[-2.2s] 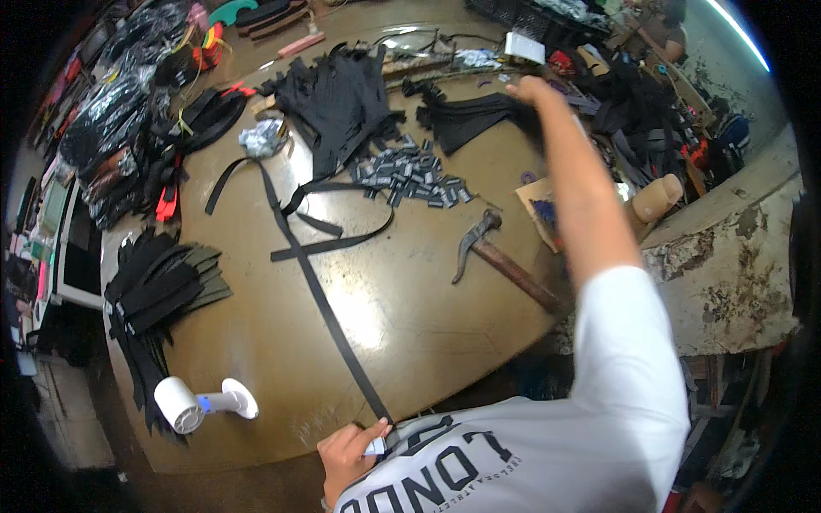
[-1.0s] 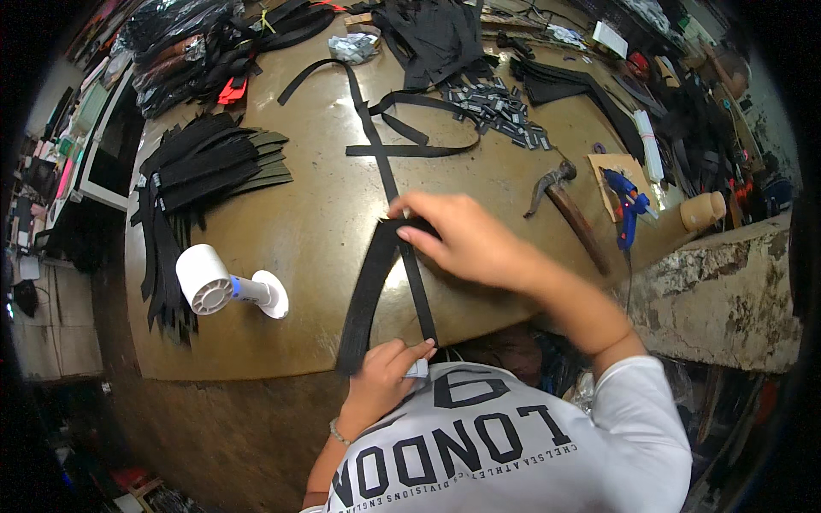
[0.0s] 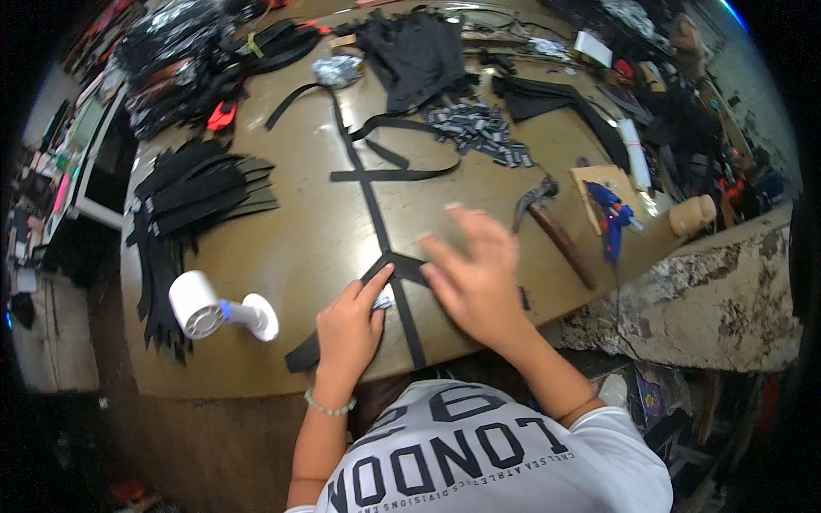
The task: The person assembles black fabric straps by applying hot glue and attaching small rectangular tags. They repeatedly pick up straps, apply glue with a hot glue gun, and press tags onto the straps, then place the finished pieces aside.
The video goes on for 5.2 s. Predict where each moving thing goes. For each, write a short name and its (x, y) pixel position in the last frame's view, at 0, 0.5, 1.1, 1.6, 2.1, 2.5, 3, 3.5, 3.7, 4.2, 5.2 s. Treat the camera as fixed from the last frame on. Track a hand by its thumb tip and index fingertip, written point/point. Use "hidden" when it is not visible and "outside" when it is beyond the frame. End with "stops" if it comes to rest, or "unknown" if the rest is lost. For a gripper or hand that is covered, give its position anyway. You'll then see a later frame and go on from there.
narrow black strap: (377, 221) (377, 221) (377, 221) (377, 221) (377, 221) (377, 221) (377, 221) (377, 221) (377, 221) (377, 221) (383, 240)
wide black V-shaped strap: (391, 263) (391, 264) (393, 263) (393, 261) (395, 280) stops
blue hot glue gun: (612, 213) (612, 182) (436, 226) (446, 276) (626, 203) stops
bunch of white tags: (382, 299) (376, 301) (381, 298) (381, 298) (378, 312) (366, 322) (386, 338) (401, 350) (393, 339) (366, 293) (377, 293)
small black tag: hidden hidden hidden hidden hidden (496, 154) (466, 270) (439, 348) (427, 338) (432, 298) hidden
left hand: (378, 306)/(388, 271) (381, 291)/(377, 266) (387, 289)/(378, 269) (385, 290)/(378, 268) (384, 303)/(379, 284) (376, 312)/(373, 295) (405, 323)/(400, 303) (431, 355)/(425, 346) (424, 342)/(415, 336) (382, 288)/(370, 294) (390, 292)/(384, 276)
right hand: (457, 266)/(464, 241) (597, 191)/(614, 177) (431, 242)/(441, 201) (445, 297)/(453, 254) (626, 213)/(633, 226) (497, 160)/(500, 156) (475, 265)/(474, 257) (441, 347)/(432, 324) (435, 331)/(425, 312) (430, 304)/(430, 290) (428, 338)/(408, 326)

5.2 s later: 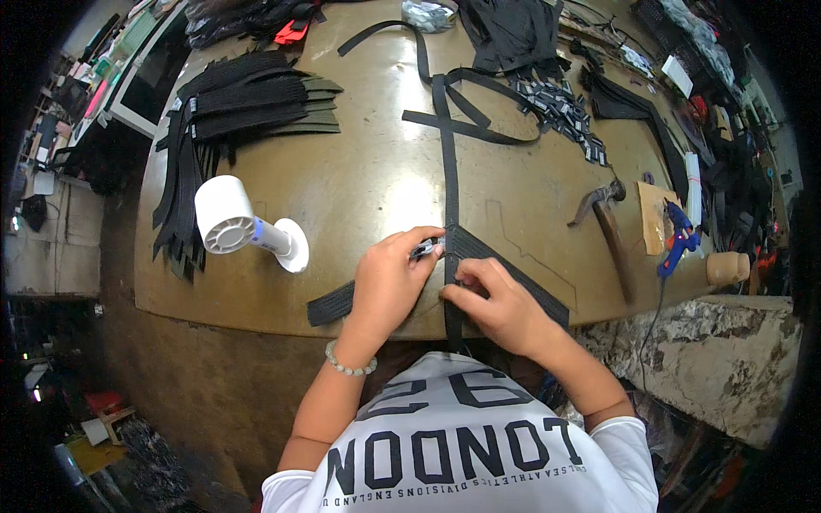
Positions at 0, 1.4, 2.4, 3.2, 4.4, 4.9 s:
narrow black strap: (452, 192) (453, 197) (455, 195) (441, 207) (451, 293) (451, 290)
wide black V-shaped strap: (455, 240) (453, 239) (457, 236) (436, 260) (438, 238) (442, 242)
claw hammer with wooden handle: (611, 235) (611, 235) (513, 263) (627, 239) stops
bunch of white tags: (425, 248) (416, 255) (423, 269) (433, 299) (423, 256) (426, 259)
left hand: (439, 250)/(436, 232) (430, 244)/(434, 222) (433, 265)/(423, 242) (455, 289)/(451, 292) (421, 259)/(427, 228) (412, 263)/(439, 232)
right hand: (466, 309)/(450, 290) (477, 274)/(455, 245) (514, 282)/(529, 282) (444, 246)/(439, 251) (455, 267)/(445, 248) (471, 322)/(455, 307)

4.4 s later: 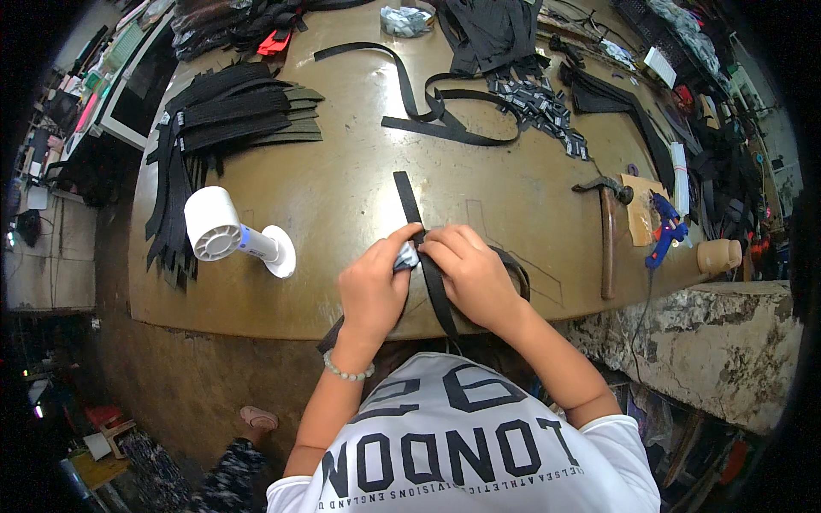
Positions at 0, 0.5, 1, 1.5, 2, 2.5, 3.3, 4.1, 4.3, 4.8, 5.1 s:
narrow black strap: (435, 292) (439, 291) (448, 297) (460, 247) stops
wide black V-shaped strap: (421, 239) (425, 243) (440, 235) (439, 228) (444, 222) stops
blue hot glue gun: (667, 224) (667, 224) (667, 224) (683, 201) (502, 189) (508, 248) (667, 235) stops
bunch of white tags: (407, 258) (410, 260) (426, 249) (421, 262) (426, 259) (424, 257) (423, 281) (405, 293) (412, 288) (393, 292) (400, 292)
small white tag: hidden hidden hidden hidden hidden hidden (443, 277) (455, 289) (462, 291) (448, 281) (451, 277)
left hand: (406, 260)/(410, 230) (397, 265)/(421, 233) (413, 252)/(438, 224) (410, 270)/(424, 233) (419, 260)/(430, 227) (415, 260)/(429, 226) (426, 242)/(430, 209) (446, 287)/(449, 286) (460, 284)/(455, 277) (445, 286)/(441, 276) (447, 282)/(444, 273)
right hand: (438, 266)/(428, 249) (457, 320)/(441, 306) (575, 305)/(567, 275) (660, 207)/(671, 206) (493, 205)/(514, 175) (501, 270)/(517, 236) (451, 290)/(449, 266) (465, 284)/(457, 273) (471, 287)/(469, 258) (465, 291)/(458, 275) (465, 286)/(457, 274)

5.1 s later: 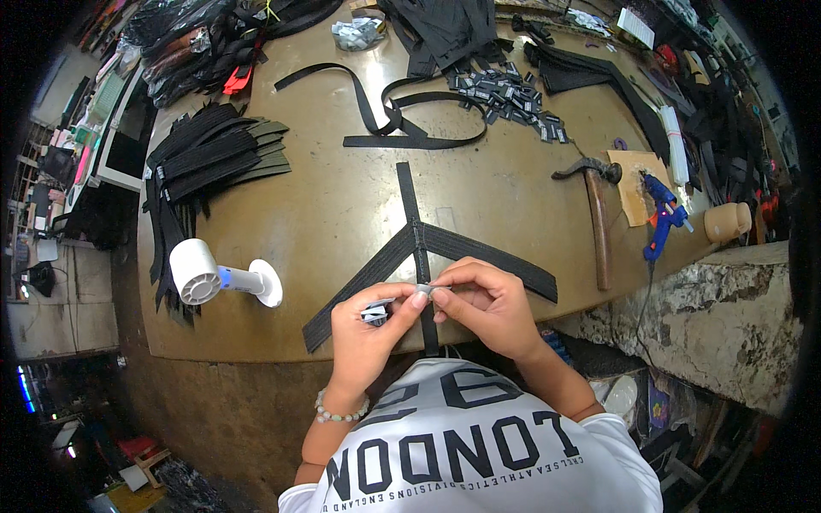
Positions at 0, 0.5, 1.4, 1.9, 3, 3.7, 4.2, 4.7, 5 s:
narrow black strap: (422, 263) (422, 263) (422, 263) (432, 291) (399, 202) (404, 195) (415, 187) outside hidden
wide black V-shaped strap: (417, 233) (417, 233) (414, 233) (415, 232) (422, 246) (423, 252) (422, 257) (228, 7) (165, 151)
claw hammer with wooden handle: (598, 218) (598, 218) (598, 218) (598, 218) (601, 203) (470, 256) (590, 203) stops
bunch of white tags: (376, 312) (395, 278) (373, 280) (389, 255) (418, 270) (406, 266) (390, 286) (103, 76) (135, 192)
small white tag: (425, 291) (422, 255) (419, 236) (421, 233) (435, 253) (436, 257) (437, 261) (221, 178) (161, 156)
left hand: (420, 296)/(418, 288) (413, 265)/(404, 260) (397, 265)/(385, 256) (406, 250)/(401, 243) (414, 263)/(416, 237) (421, 258)/(394, 248) (404, 276)/(394, 260) (136, 80)/(141, 68) (140, 175)/(138, 183)
right hand: (438, 299)/(430, 287) (431, 262)/(438, 259) (425, 242)/(444, 244) (427, 240)/(445, 244) (598, 198)/(619, 194) (488, 265)/(505, 269) (597, 210)/(610, 216) (591, 209)/(607, 222) (590, 211)/(607, 219)

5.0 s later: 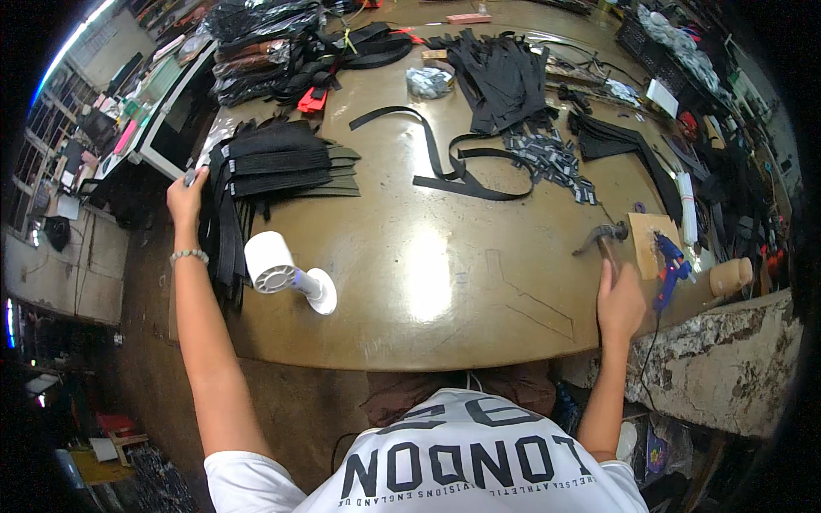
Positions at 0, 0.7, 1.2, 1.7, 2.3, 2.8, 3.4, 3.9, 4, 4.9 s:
blue hot glue gun: (672, 265) (672, 265) (672, 265) (672, 265) (672, 265) (672, 265) (672, 265) (680, 241) (659, 231) (499, 245)
bunch of white tags: (191, 177) (445, 292) (419, 302) (432, 287) (462, 276) (431, 352) (424, 374) stops
narrow black strap: (517, 196) (455, 248) (429, 221) (433, 199) (504, 241) (454, 239) (447, 252) (445, 255) (446, 256) (447, 248)
narrow black strap: (427, 127) (427, 127) (433, 142) (427, 147) (425, 172) stops
left hand: (201, 163)/(196, 170) (473, 280)/(466, 264) (428, 289)/(441, 308) (434, 285)/(426, 285) (483, 266)/(482, 242) (454, 344)/(450, 333) (448, 365)/(444, 351) stops
right hand: (609, 265)/(623, 273) (467, 255)/(459, 249) (423, 170)/(435, 164) (446, 116)/(445, 122) (522, 198)/(507, 183) (450, 163)/(455, 162) (538, 233)/(548, 210) (664, 250)/(672, 252) (645, 244)/(660, 236) (493, 265)/(502, 231)

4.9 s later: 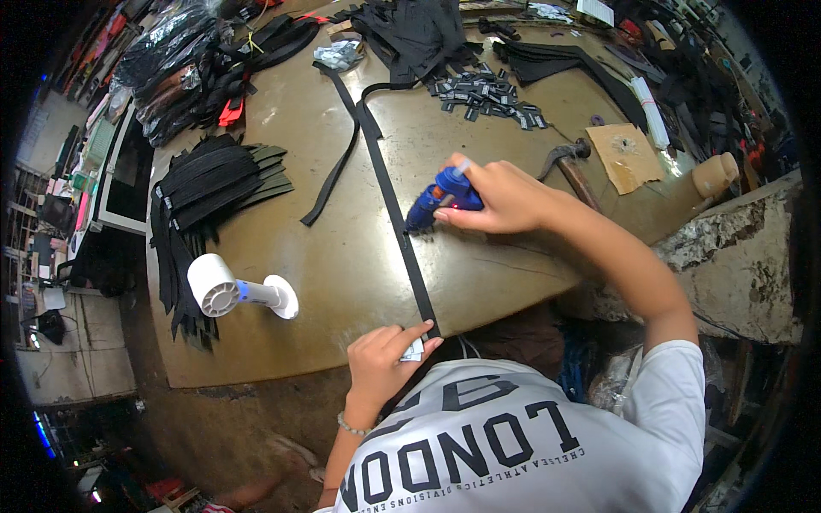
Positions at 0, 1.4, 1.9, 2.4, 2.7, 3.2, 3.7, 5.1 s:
blue hot glue gun: (445, 196) hidden hidden (649, 165) (649, 165) (649, 165) (649, 165) (465, 238)
bunch of white tags: (412, 350) (415, 351) (421, 352) (425, 351) (424, 352) (385, 262) (393, 268) (395, 261)
narrow black strap: (395, 215) (392, 207) (395, 211) (389, 196) stops
wide black V-shaped strap: hidden (576, 60) outside (408, 225) (407, 234) stops
left hand: (436, 342)/(427, 326) (438, 345)/(430, 330) (439, 342)/(431, 327) (442, 342)/(434, 326) (440, 342)/(432, 327) (399, 266)/(398, 244) (395, 271)/(405, 234) (399, 263)/(396, 232)
right hand: (444, 219)/(445, 181) (572, 61)/(584, 57) (538, 5)/outside (418, 232)/(413, 216) (421, 238)/(414, 222) (421, 246)/(406, 229) (624, 201)/(643, 217) (463, 256)/(473, 221)

